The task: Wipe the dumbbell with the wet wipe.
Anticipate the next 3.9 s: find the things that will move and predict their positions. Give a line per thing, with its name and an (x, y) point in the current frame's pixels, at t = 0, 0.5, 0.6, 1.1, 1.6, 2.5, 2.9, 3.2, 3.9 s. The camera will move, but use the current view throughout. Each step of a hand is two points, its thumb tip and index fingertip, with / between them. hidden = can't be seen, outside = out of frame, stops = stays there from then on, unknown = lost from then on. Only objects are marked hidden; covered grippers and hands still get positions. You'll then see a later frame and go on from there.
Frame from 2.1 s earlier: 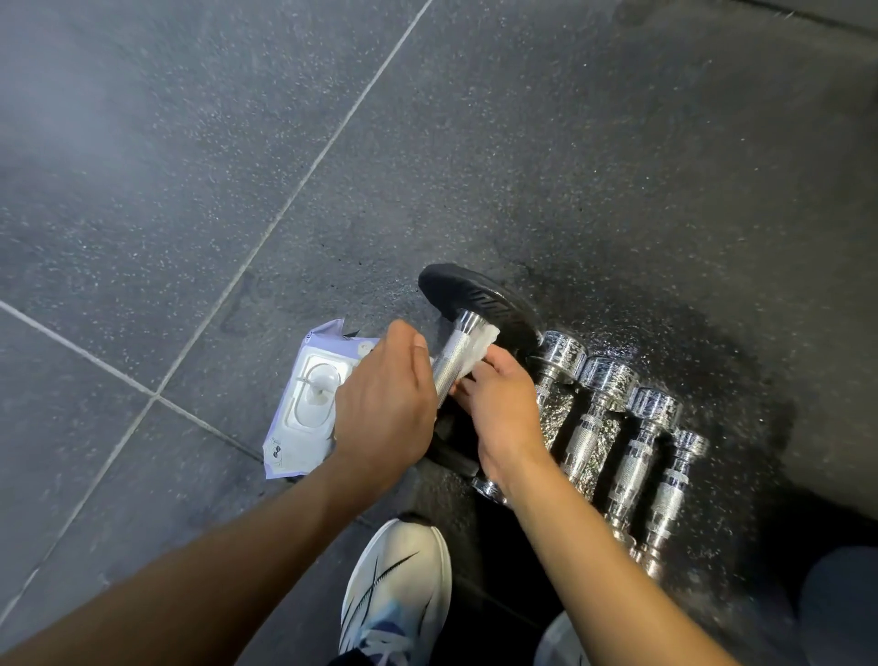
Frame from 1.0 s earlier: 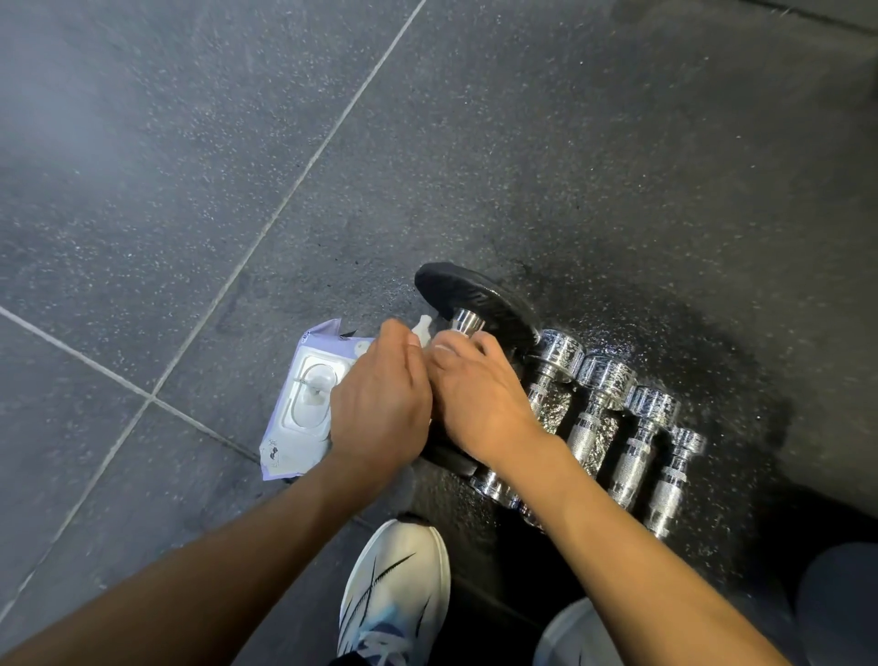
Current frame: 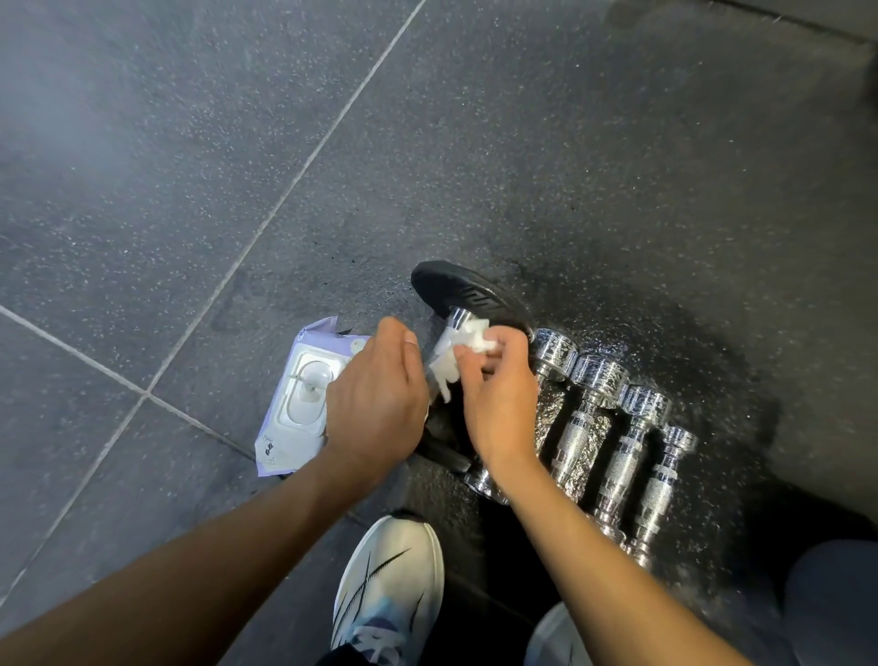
white wet wipe: (460, 347) (464, 351) (454, 351) (441, 345) (439, 387) (561, 322) (543, 417) (607, 348) (528, 398)
left hand: (407, 332)/(405, 359) (408, 334)/(406, 359) (407, 334)/(405, 359) (411, 335)/(408, 359) (409, 335)/(406, 361) (421, 341)/(416, 367) (429, 370)/(411, 380) (486, 394)/(464, 394) (498, 363)/(518, 357)
right hand: (465, 344)/(479, 338) (465, 333)/(427, 335) (459, 344)/(422, 347) (443, 348)/(422, 343) (413, 421)/(411, 423) (580, 350)/(560, 313) (575, 429)/(534, 380) (630, 354)/(611, 328) (562, 405)/(539, 377)

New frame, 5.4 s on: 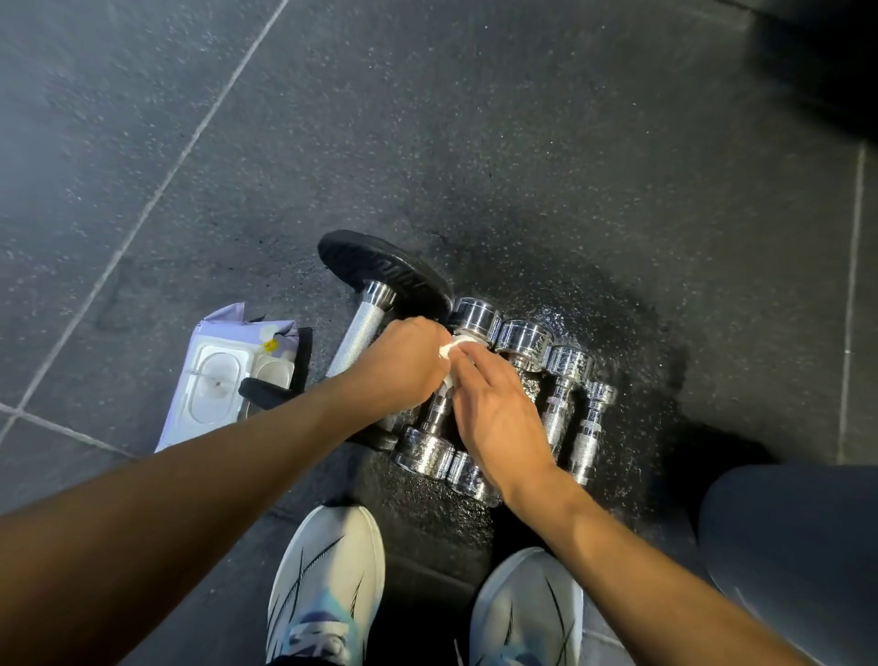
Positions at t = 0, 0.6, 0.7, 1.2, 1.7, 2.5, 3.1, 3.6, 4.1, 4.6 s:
white wet wipe: (456, 347) (440, 396) (436, 406) (423, 418) (425, 479) (398, 444) (443, 456) (439, 483) (406, 445) (440, 386)
left hand: (440, 354)/(446, 351) (429, 375)/(435, 373) (433, 387)/(436, 379) (415, 393)/(419, 409) (464, 372)/(437, 362) (476, 379)/(454, 358) (460, 371)/(428, 368) (453, 373)/(417, 370) (463, 374)/(429, 373) (440, 357)/(421, 367)
right hand: (457, 384)/(455, 353) (470, 393)/(439, 379) (468, 402)/(435, 388) (421, 420)/(441, 408) (425, 478)/(424, 475) (410, 481)/(401, 463) (452, 469)/(454, 475) (442, 480)/(441, 487) (408, 465)/(407, 459) (449, 402)/(438, 373)

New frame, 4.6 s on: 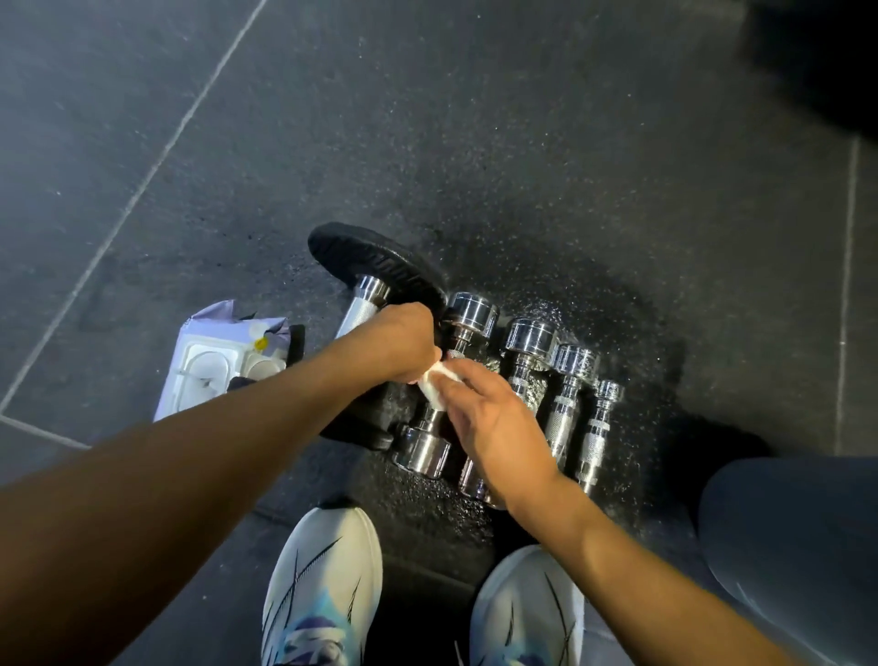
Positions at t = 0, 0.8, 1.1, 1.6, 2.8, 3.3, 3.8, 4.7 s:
white wet wipe: (436, 383) (426, 406) (449, 348) (458, 353) (397, 430) (437, 373) (476, 316) (486, 318)
left hand: (436, 353)/(417, 364) (414, 365)/(417, 361) (429, 373)/(418, 372) (425, 376)/(428, 368) (438, 362)/(424, 355) (440, 323)/(434, 326) (438, 423)/(422, 414) (443, 392)/(421, 385)
right hand: (446, 399)/(434, 370) (439, 419)/(425, 399) (472, 364)/(454, 345) (476, 364)/(464, 373) (405, 455)/(407, 425) (455, 375)/(454, 341) (492, 341)/(487, 312) (497, 335)/(499, 342)

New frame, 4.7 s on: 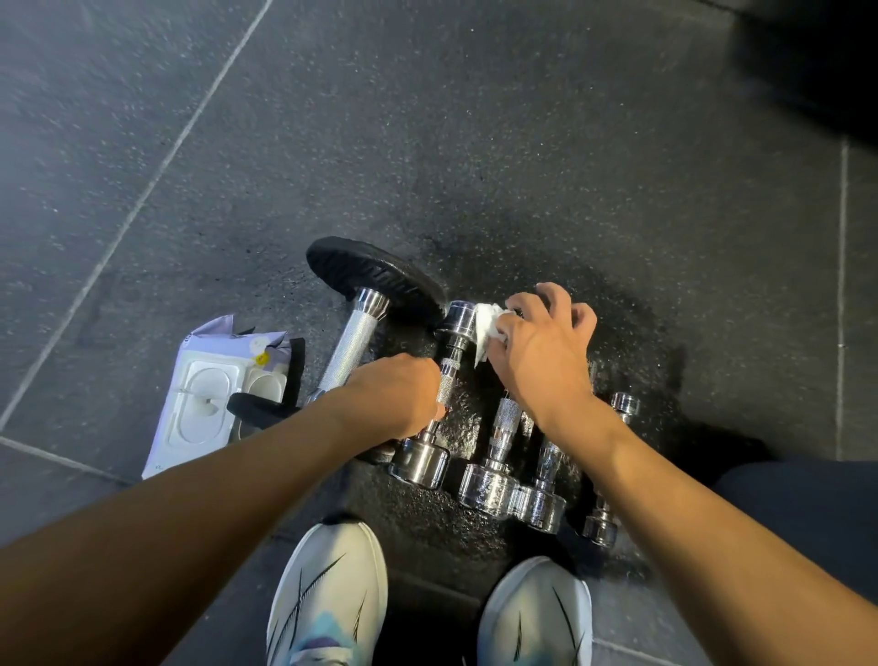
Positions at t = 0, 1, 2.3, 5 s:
white wet wipe: (487, 328) (452, 334) (457, 375) (437, 409)
left hand: (446, 404)/(424, 398) (454, 412)/(433, 402) (435, 371)/(435, 372) (431, 405)/(424, 404)
right hand: (498, 345)/(500, 352) (452, 381)/(453, 367) (463, 368)/(464, 378) (454, 404)/(460, 405)

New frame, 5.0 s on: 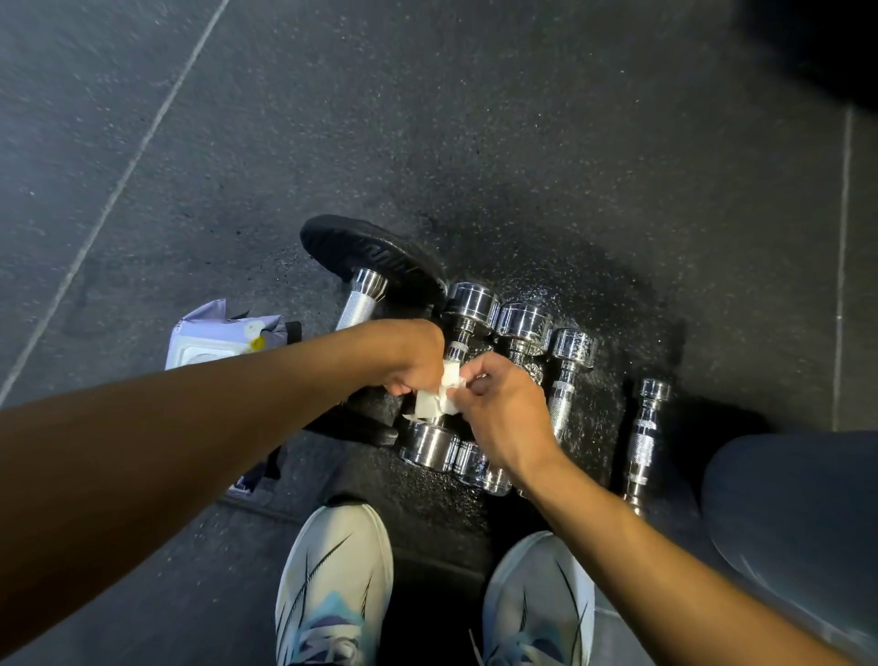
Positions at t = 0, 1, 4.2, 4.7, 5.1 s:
white wet wipe: (438, 390) (448, 356) (438, 405) (427, 413) (423, 405)
left hand: (431, 385)/(425, 385) (448, 318)/(454, 350) (403, 532)/(428, 473) (417, 515)/(428, 470) (417, 515)/(431, 470)
right hand: (455, 384)/(461, 386) (454, 364)/(460, 362) (451, 398)/(428, 381) (452, 392)/(415, 394) (474, 394)/(453, 392)

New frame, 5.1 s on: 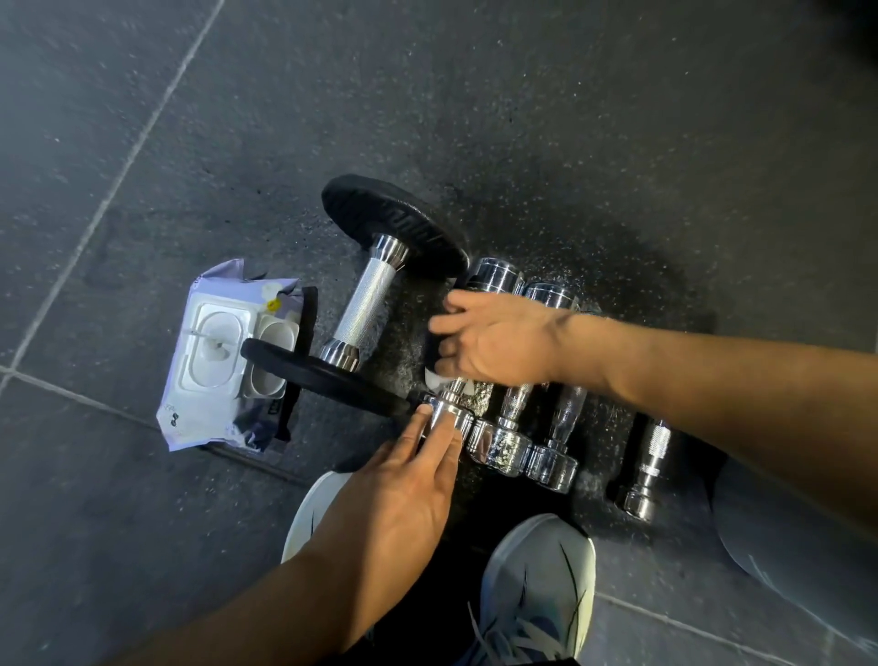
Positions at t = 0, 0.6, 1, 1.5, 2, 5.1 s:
white wet wipe: (436, 379) (414, 394) (448, 336) (453, 345) (513, 325) (494, 406)
left hand: (424, 487)/(440, 444) (418, 504)/(430, 450) (421, 488)/(435, 442) (425, 490)/(435, 445) (433, 485)/(432, 457) (461, 351)/(534, 355)
right hand: (488, 372)/(467, 368) (469, 391)/(437, 386) (482, 337)/(448, 315) (499, 352)/(437, 311) (555, 335)/(533, 319) (552, 452)/(503, 417)

